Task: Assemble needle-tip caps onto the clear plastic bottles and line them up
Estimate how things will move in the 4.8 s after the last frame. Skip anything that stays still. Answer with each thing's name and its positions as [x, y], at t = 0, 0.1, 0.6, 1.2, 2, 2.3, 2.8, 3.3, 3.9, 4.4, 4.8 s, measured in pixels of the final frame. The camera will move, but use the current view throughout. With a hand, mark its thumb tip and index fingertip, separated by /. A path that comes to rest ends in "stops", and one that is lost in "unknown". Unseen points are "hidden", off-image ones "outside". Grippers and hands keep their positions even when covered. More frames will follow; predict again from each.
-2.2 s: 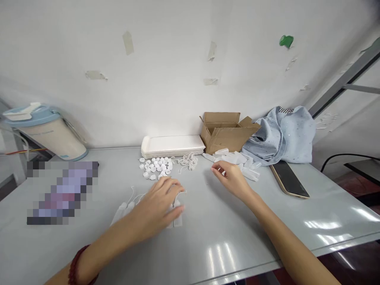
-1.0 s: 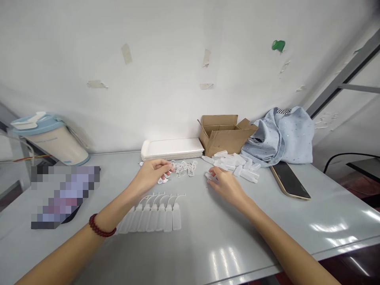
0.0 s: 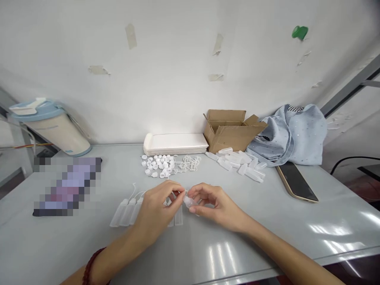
clear plastic bottle: [190, 202] [191, 202] [195, 199] [196, 199] [194, 204] [194, 204] [193, 205] [189, 212] stops
white needle-tip cap: [185, 193] [186, 194] [190, 190] [191, 189] [193, 191] [194, 191] [192, 193] [190, 202] [187, 202] stops
left hand: [180, 191]/[184, 197] [182, 192]/[185, 197] [180, 196]/[192, 197] [183, 198]/[195, 197] [187, 206]/[199, 189] [191, 208]/[197, 189] [191, 211]/[196, 197] [188, 223]/[192, 208] [184, 224]/[191, 210] [180, 180]/[182, 174] [182, 170]/[182, 176]
right hand: [190, 209]/[188, 198] [190, 206]/[188, 197] [193, 199]/[187, 186] [194, 194]/[189, 190] [194, 196]/[184, 192] [193, 197]/[184, 197] [191, 201]/[186, 199] [189, 209]/[188, 211] [191, 208]/[187, 212] [209, 178]/[203, 176] [229, 168]/[223, 162]

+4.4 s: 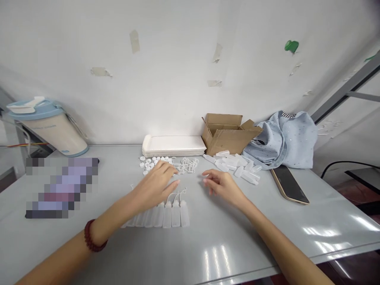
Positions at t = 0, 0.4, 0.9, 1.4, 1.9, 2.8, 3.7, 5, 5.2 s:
clear plastic bottle: hidden [223, 165] [220, 167] [195, 185] [194, 185] [192, 193] [190, 199] [190, 208] [189, 207]
white needle-tip cap: hidden hidden [180, 172] [158, 168] [172, 162] [178, 190] [181, 192] [189, 195] [190, 193]
left hand: [178, 181]/[179, 175] [180, 171]/[180, 177] [179, 172]/[178, 179] [157, 173]/[157, 177] [175, 162]/[173, 167] [176, 186]/[172, 197] [177, 190]/[179, 184] [190, 210]/[194, 193] [186, 205]/[194, 192]
right hand: [206, 180]/[200, 177] [225, 171]/[220, 164] [220, 170]/[218, 165] [198, 190]/[192, 180] [197, 188]/[192, 181] [195, 200]/[186, 183] [192, 206]/[182, 190] [193, 200]/[180, 199] [188, 204]/[181, 193]

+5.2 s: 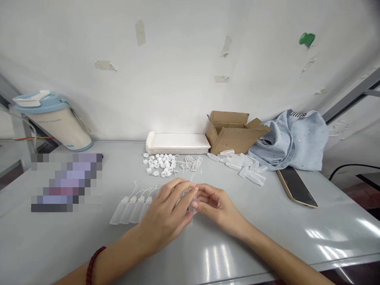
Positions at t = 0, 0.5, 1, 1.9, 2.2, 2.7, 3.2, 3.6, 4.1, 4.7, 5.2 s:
clear plastic bottle with needle-tip cap: [119, 211] [119, 211] [119, 211] [112, 210] [101, 209] [77, 213] [76, 203] [107, 209] [117, 209] [116, 209] [111, 205]
clear plastic bottle: [194, 206] [195, 206] [194, 214] [194, 212] [195, 212] [194, 208] stops
left hand: [191, 204]/[199, 191] [197, 214]/[199, 194] [197, 224]/[198, 206] [194, 218]/[197, 200] [193, 220]/[196, 200] [177, 195]/[179, 184] [78, 203]/[77, 199] [112, 208]/[110, 205] [117, 209]/[118, 209] [116, 206]/[114, 203] [118, 205]/[113, 201]
right hand: [193, 203]/[185, 192] [195, 202]/[186, 203] [197, 206]/[194, 211] [198, 204]/[191, 204] [197, 203]/[191, 204] [196, 204]/[193, 202] [199, 193]/[197, 194] [200, 193]/[197, 193] [201, 191]/[198, 192] stops

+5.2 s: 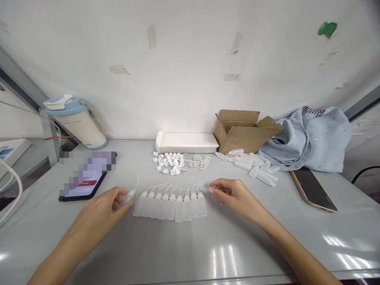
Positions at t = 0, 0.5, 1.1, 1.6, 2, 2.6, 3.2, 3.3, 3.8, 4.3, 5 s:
clear plastic bottle with needle-tip cap: [126, 199] [133, 203] stops
clear plastic bottle: hidden hidden hidden [221, 156] [221, 156] [222, 158] [207, 183] [205, 185] [205, 193] [202, 197] [202, 197]
white needle-tip cap: hidden hidden hidden hidden hidden [178, 174] [190, 186] [191, 187] [196, 190] stops
left hand: [132, 200]/[127, 196] [136, 198]/[135, 198] [134, 198]/[136, 199] [147, 179]/[145, 180] [179, 173]/[186, 179] [178, 177]/[183, 174] [188, 188]/[190, 191] [191, 190]/[191, 193] [196, 192]/[195, 191] [198, 194]/[197, 193] [197, 193]/[199, 192]
right hand: [211, 189]/[208, 190] [211, 189]/[208, 190] [211, 189]/[208, 190] [213, 184]/[210, 187] [229, 168]/[225, 167] [226, 165]/[220, 163] [209, 186]/[207, 179] [208, 190]/[205, 182] [205, 199]/[201, 190] [204, 206]/[193, 187] [203, 206]/[196, 187]

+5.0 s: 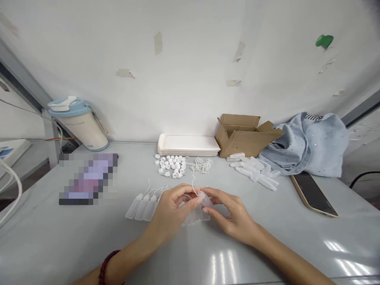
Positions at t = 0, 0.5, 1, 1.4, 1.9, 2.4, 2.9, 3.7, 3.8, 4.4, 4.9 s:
clear plastic bottle: [206, 201] [211, 200] [218, 203] [217, 208] [215, 209] [214, 209] hidden hidden hidden hidden hidden
white needle-tip cap: [201, 195] [207, 191] [215, 189] [214, 196] [212, 195] [212, 195] hidden hidden hidden hidden hidden
white needle-tip cap: hidden hidden hidden hidden hidden hidden hidden hidden [196, 166] [192, 156] [192, 153]
left hand: [201, 197]/[203, 196] [198, 197]/[197, 182] [216, 206]/[222, 192] [213, 215]/[220, 199] [210, 216]/[216, 199] [209, 217]/[215, 201] [197, 179]/[198, 176] [193, 167]/[194, 173] [194, 167]/[194, 171] [196, 157]/[194, 159] [195, 155]/[194, 156]
right hand: [207, 210]/[200, 191] [208, 198]/[206, 194] [214, 191]/[214, 193] [222, 202]/[214, 205] [221, 202]/[213, 207] [218, 201]/[212, 208] [229, 178]/[223, 181] [244, 164]/[232, 154] [244, 165]/[233, 154] [244, 169]/[233, 159] [235, 164]/[227, 154]

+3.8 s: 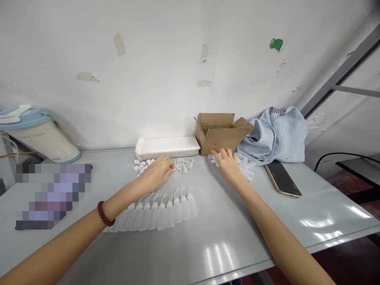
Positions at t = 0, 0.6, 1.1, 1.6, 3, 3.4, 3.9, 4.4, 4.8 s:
clear plastic bottle: [214, 160] [215, 161] [211, 160] [186, 193] [186, 197] [187, 193] [189, 194] [191, 202] [200, 203]
white needle-tip cap: [174, 168] [168, 158] [169, 155] [176, 186] [183, 188] [184, 184] [186, 184] [190, 190] [199, 190]
left hand: [172, 168]/[173, 173] [172, 159]/[172, 161] [171, 156]/[171, 157] [173, 187]/[175, 185] [176, 202]/[186, 187] [177, 205]/[187, 192] [181, 204]/[188, 190] [189, 203]/[194, 186] [202, 211]/[205, 195]
right hand: [223, 160]/[213, 151] [223, 165]/[213, 156] [213, 161]/[205, 152] [187, 192]/[180, 183] [186, 191]/[181, 187] [190, 187]/[184, 183] [188, 189]/[184, 185] [189, 190]/[190, 191] [212, 167]/[209, 174]

